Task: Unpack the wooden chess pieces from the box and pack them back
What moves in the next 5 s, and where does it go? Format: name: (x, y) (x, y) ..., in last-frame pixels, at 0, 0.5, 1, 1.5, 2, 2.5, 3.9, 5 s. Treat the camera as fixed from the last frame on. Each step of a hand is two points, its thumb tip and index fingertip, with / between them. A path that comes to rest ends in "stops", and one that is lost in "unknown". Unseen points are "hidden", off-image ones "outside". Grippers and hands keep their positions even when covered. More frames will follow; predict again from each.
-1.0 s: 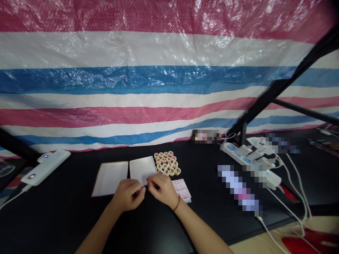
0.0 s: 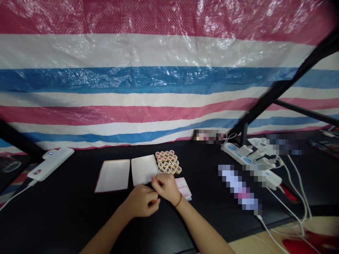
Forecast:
white box base: (145, 169) (145, 169) (145, 169) (145, 168) (146, 177) (143, 176) (147, 179) (148, 186)
folded red-and-white chessboard sheet: (182, 188) (182, 188) (182, 188) (176, 189) (177, 193) (150, 182) (143, 185) (143, 185)
small bunch of round wooden chess pieces: (159, 156) (159, 156) (159, 156) (159, 156) (159, 156) (159, 156) (157, 157) (140, 173)
left hand: (156, 199)/(150, 206) (161, 201)/(152, 207) (157, 201)/(150, 209) (152, 182)/(157, 176) (147, 179)/(149, 178) (132, 171)/(133, 163) (132, 176)/(133, 165) (137, 175)/(137, 170)
right hand: (153, 178)/(160, 189) (154, 176)/(161, 187) (157, 174)/(162, 185) (180, 189)/(176, 189) (184, 190)/(178, 187) (156, 175)/(153, 175) (156, 156)/(156, 156) (142, 175)/(138, 172)

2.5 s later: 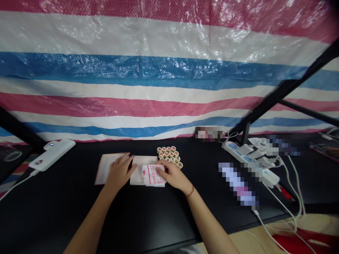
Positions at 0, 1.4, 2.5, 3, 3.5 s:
white box base: (144, 170) (148, 173) (150, 179) stops
small bunch of round wooden chess pieces: (160, 152) (159, 152) (142, 166) stops
left hand: (134, 165)/(134, 157) (134, 169)/(135, 159) (138, 169)/(139, 164) (138, 171)/(140, 161) (139, 170)/(143, 163)
right hand: (158, 169)/(155, 169) (158, 151)/(157, 151) (144, 168)/(140, 166) (145, 169)/(140, 167) (159, 148)/(159, 145)

